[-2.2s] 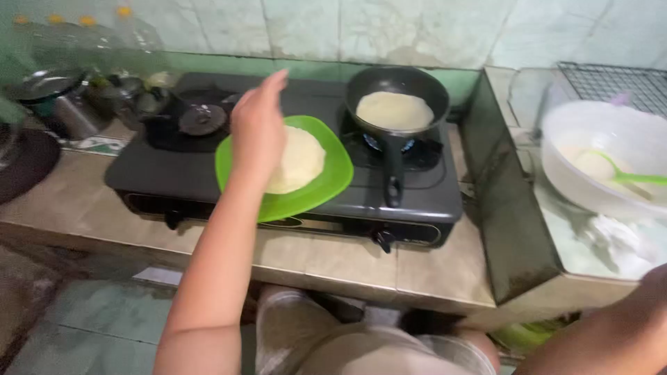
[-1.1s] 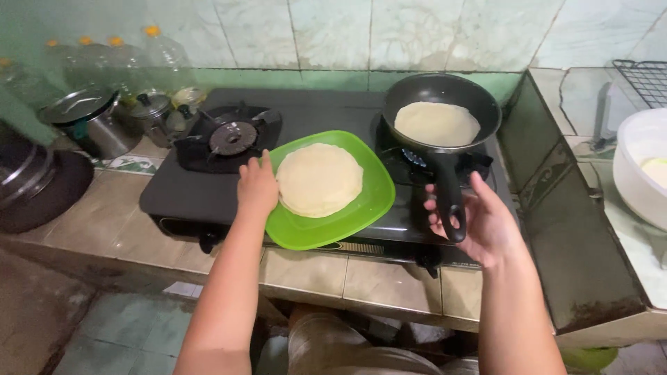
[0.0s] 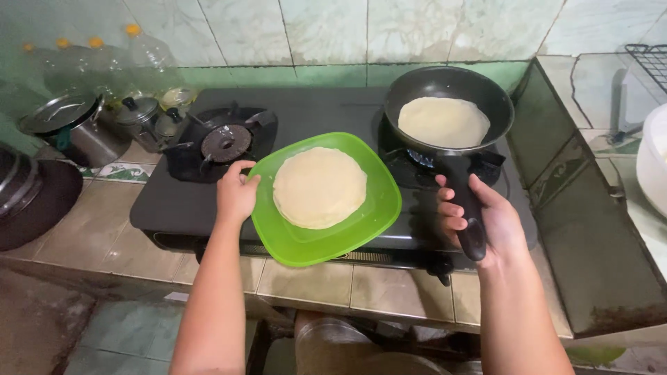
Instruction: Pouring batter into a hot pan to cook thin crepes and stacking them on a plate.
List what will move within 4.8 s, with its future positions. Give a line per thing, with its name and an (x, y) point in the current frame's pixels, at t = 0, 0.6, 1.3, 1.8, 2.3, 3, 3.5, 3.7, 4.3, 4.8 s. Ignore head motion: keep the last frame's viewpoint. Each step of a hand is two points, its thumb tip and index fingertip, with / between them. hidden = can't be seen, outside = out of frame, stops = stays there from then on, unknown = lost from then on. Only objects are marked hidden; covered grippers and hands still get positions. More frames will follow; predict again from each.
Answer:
black frying pan: (448, 115) (449, 114) (446, 116) (447, 116) (447, 116) (446, 114) (448, 113) (449, 112) (444, 107) (353, 106)
thin cooked crepe: (444, 122) (443, 122) (439, 124) (440, 125) (439, 125) (439, 124) (442, 121) (442, 119) (437, 115) (349, 95)
left hand: (258, 178)/(253, 166) (252, 178)/(253, 166) (252, 179)/(252, 168) (250, 179)/(250, 168) (251, 177)/(250, 168) (243, 176)/(245, 166) (243, 176)/(245, 168) (243, 175)/(246, 168) (231, 172)/(228, 163) (188, 180)/(186, 177)
right hand: (473, 176)/(443, 179) (473, 178)/(445, 177) (473, 178)/(445, 179) (473, 179)/(446, 179) (473, 179)/(446, 179) (467, 181)/(444, 185) (454, 200)/(434, 197) (455, 199)/(434, 196) (448, 198)/(432, 197) (403, 220)/(409, 204)

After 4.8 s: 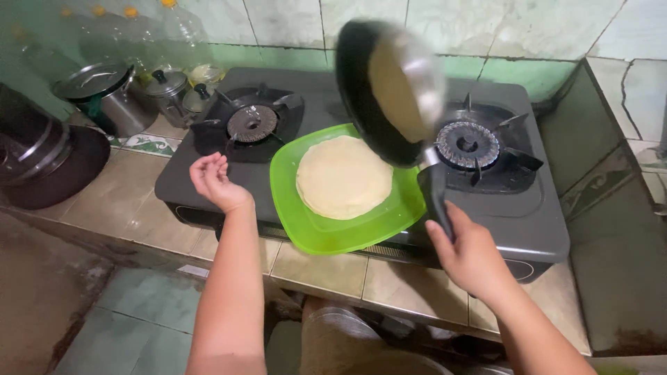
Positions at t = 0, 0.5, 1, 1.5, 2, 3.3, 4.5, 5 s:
black frying pan: (392, 99) (332, 160) (346, 138) (453, 67) (490, 102) (492, 120) stops
thin cooked crepe: (397, 89) (367, 139) (338, 188) (338, 188) (338, 188) (338, 188) (343, 177) (343, 181)
left hand: (211, 161)/(210, 157) (183, 177)/(194, 161) (189, 172)/(204, 159) (197, 166)/(207, 158) (200, 162)/(216, 156) (303, 172)/(304, 160) (313, 161)/(312, 153) (252, 151)/(248, 125)
right hand: (430, 225)/(438, 209) (419, 253)/(428, 222) (427, 241)/(439, 209) (490, 190)/(481, 201) (545, 173)/(511, 175) (414, 275)/(406, 268) (333, 192)/(340, 192) (315, 212)/(322, 214)

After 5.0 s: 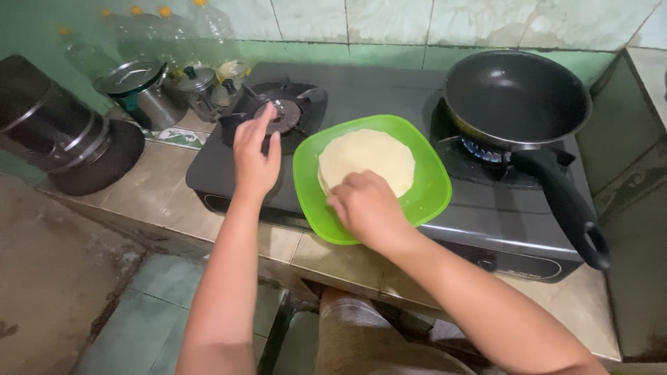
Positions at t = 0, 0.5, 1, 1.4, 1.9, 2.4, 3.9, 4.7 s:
black frying pan: (517, 103) (517, 103) (517, 103) (532, 118) (588, 93) (650, 118) (653, 138) (653, 138)
thin cooked crepe: (366, 164) (371, 176) stops
left hand: (279, 134)/(275, 108) (391, 178)/(395, 175) (516, 185)/(563, 217) (566, 182)/(568, 195) (586, 209)/(572, 212) (611, 242)/(596, 243) (598, 253)/(587, 252) (597, 253)/(585, 252)
right hand: (338, 193)/(345, 196) (464, 279)/(464, 278) outside outside outside outside outside outside

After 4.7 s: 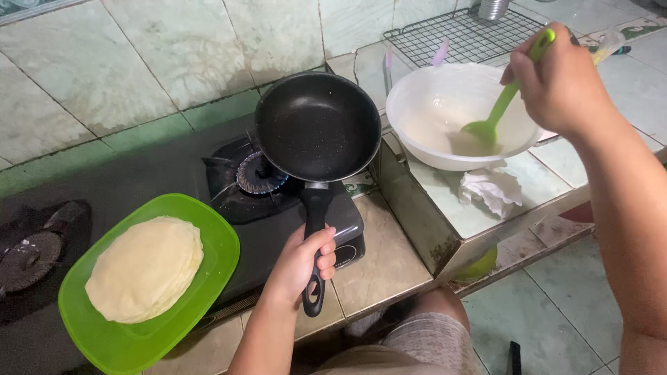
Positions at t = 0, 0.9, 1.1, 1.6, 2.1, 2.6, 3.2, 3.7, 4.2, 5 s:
green plastic ladle: (507, 96) (515, 90) (500, 89) (521, 94) (497, 93) (534, 103) (526, 101) (526, 97) (517, 91) (514, 104)
right hand: (517, 60)/(528, 58) (540, 60)/(551, 62) (528, 68)/(536, 70) (560, 62)/(583, 52) (523, 81)/(546, 77) (588, 63)/(597, 61) (591, 66)/(601, 59) (590, 65)/(605, 59) (551, 67)/(569, 65) (578, 75)/(590, 69)

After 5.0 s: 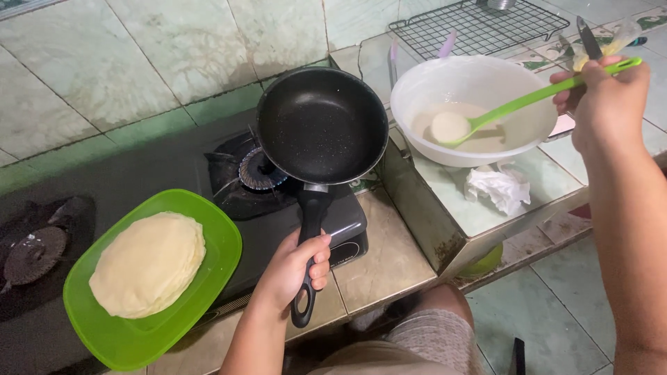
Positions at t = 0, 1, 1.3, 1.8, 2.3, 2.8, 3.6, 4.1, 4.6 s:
black frying pan: (322, 129) (325, 129) (325, 132) (324, 136) (336, 144) (332, 146) (327, 150) (317, 152) (300, 137)
green plastic ladle: (523, 101) (526, 90) (532, 73) (524, 60) (521, 58) (517, 52) (481, 37) (374, 77) (322, 84)
left hand: (327, 238)/(323, 239) (325, 238)/(322, 240) (321, 237)/(318, 239) (317, 239)/(317, 241) (315, 244)/(317, 244) (314, 244)/(315, 245) (311, 249)/(310, 252) (302, 253)/(301, 253) (289, 252)/(290, 254)
right hand: (591, 71)/(604, 64) (596, 63)/(612, 53) (610, 41)/(621, 36) (620, 17)/(614, 17) (614, 17)/(610, 14) (612, 10)/(608, 6) outside (407, 34)/(418, 26) (339, 62)/(353, 56)

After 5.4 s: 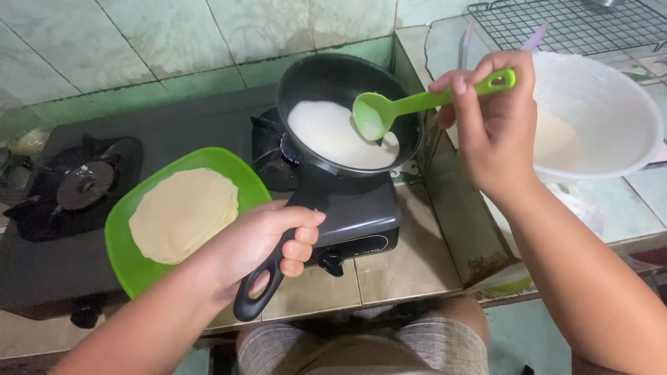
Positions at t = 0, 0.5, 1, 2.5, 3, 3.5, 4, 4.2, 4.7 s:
black frying pan: (349, 120) (353, 116) (350, 104) (333, 103) (334, 101) (341, 110) (335, 108) (333, 92) (329, 59)
green plastic ladle: (425, 101) (418, 89) (411, 77) (382, 71) (394, 67) (396, 64) (368, 63) (345, 62) (337, 35)
left hand: (315, 218)/(303, 223) (326, 201)/(313, 217) (338, 185)/(320, 202) (309, 190)/(286, 204) (313, 184)/(294, 201) (332, 194)/(321, 209) (336, 206)/(320, 231) (334, 214)/(327, 225) (328, 225)/(323, 228)
right hand: (461, 80)/(481, 78) (440, 91)/(455, 76) (429, 85)/(441, 68) (405, 72)/(417, 66) (412, 70)/(424, 66) (414, 76)/(410, 55) (387, 77)/(375, 54) (373, 86)/(355, 63) (376, 67)/(375, 66)

